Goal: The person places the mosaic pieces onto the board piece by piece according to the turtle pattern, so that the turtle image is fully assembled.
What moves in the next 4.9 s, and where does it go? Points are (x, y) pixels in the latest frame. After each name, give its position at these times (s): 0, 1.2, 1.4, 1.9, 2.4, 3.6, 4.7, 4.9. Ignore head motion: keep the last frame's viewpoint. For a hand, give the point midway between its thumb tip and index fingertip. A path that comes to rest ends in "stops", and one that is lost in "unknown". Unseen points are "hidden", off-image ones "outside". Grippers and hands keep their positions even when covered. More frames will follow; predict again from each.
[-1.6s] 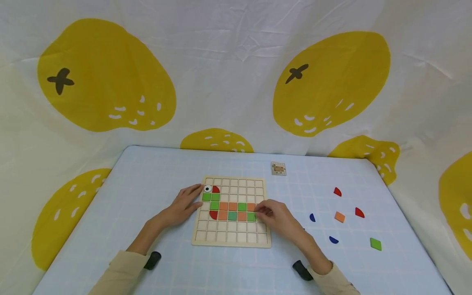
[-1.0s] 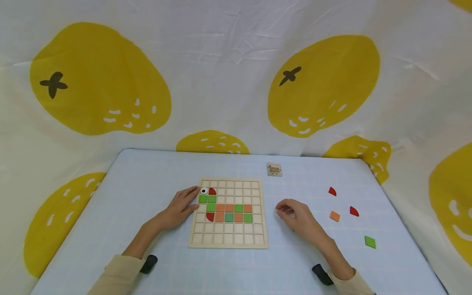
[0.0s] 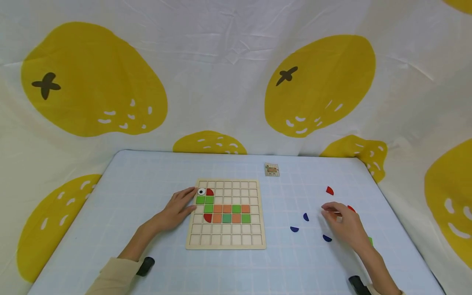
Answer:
green square tile: (370, 241) (365, 241) (365, 241) (360, 231) (335, 216) (287, 196) (250, 192) (243, 193)
right hand: (323, 212) (366, 234) (365, 236) (358, 230) (336, 217) (288, 196) (250, 192) (242, 193)

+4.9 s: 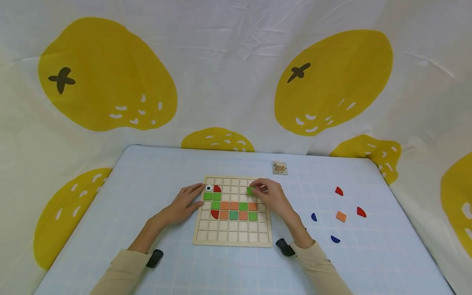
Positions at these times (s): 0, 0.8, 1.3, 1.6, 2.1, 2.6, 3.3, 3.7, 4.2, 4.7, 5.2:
green square tile: (251, 191) (234, 197) stops
orange square tile: (341, 216) (341, 216) (341, 216) (341, 216) (341, 216) (341, 216) hidden hidden (342, 216) (336, 214) (321, 205)
right hand: (250, 191) (234, 197) (234, 197) (241, 197) (261, 196) (287, 196) (319, 201) (332, 211) (338, 218) (333, 214) (320, 204)

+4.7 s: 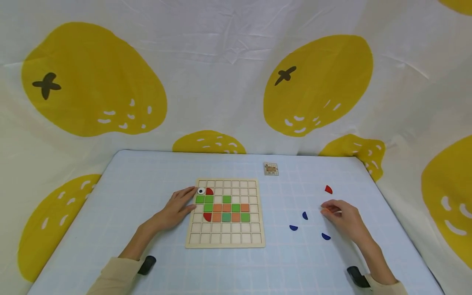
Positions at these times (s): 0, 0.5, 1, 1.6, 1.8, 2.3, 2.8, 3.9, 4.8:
orange square tile: (325, 211) (311, 203) (295, 197) (274, 191) (267, 190) (250, 192) (239, 197) (236, 199) (236, 199)
right hand: (323, 212) (310, 203) (294, 196) (274, 192) (266, 191) (250, 192) (239, 197) (237, 197) (275, 189)

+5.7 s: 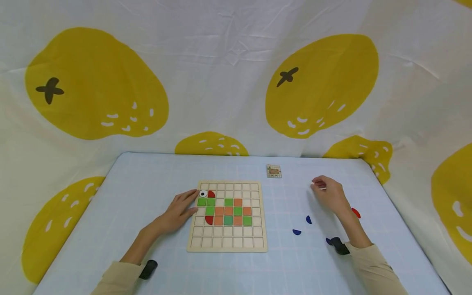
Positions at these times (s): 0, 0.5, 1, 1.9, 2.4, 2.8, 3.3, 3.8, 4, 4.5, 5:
red quarter-circle tile: (332, 192) (332, 192) (333, 190) (323, 188) (306, 187) (293, 186) (275, 184) (256, 186) (249, 189) (230, 193) (220, 199)
right hand: (313, 185) (325, 186) (329, 190) (320, 191) (305, 189) (292, 187) (273, 186) (253, 189) (246, 190) (229, 194) (218, 199)

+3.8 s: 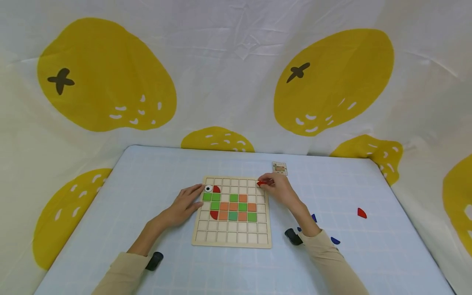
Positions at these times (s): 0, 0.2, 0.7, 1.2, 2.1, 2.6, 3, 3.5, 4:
red quarter-circle tile: (262, 183) (255, 185) (236, 188) (226, 195) stops
right hand: (259, 185) (252, 186) (234, 189) (223, 194) (223, 197) (231, 194) (224, 198) (230, 196) (256, 191)

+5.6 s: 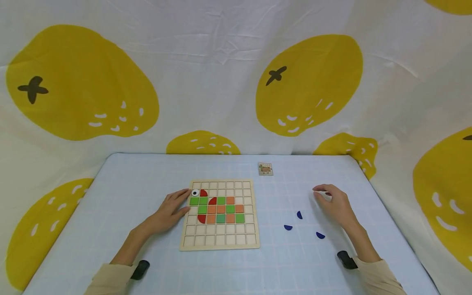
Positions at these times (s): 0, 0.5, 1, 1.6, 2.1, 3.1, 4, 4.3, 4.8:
red quarter-circle tile: hidden hidden (343, 206) (338, 205) (321, 197) (291, 189) (259, 188) (250, 190) (239, 197)
right hand: (316, 193) (335, 198) (342, 208) (335, 208) (320, 200) (290, 191) (258, 189) (249, 191) (238, 195)

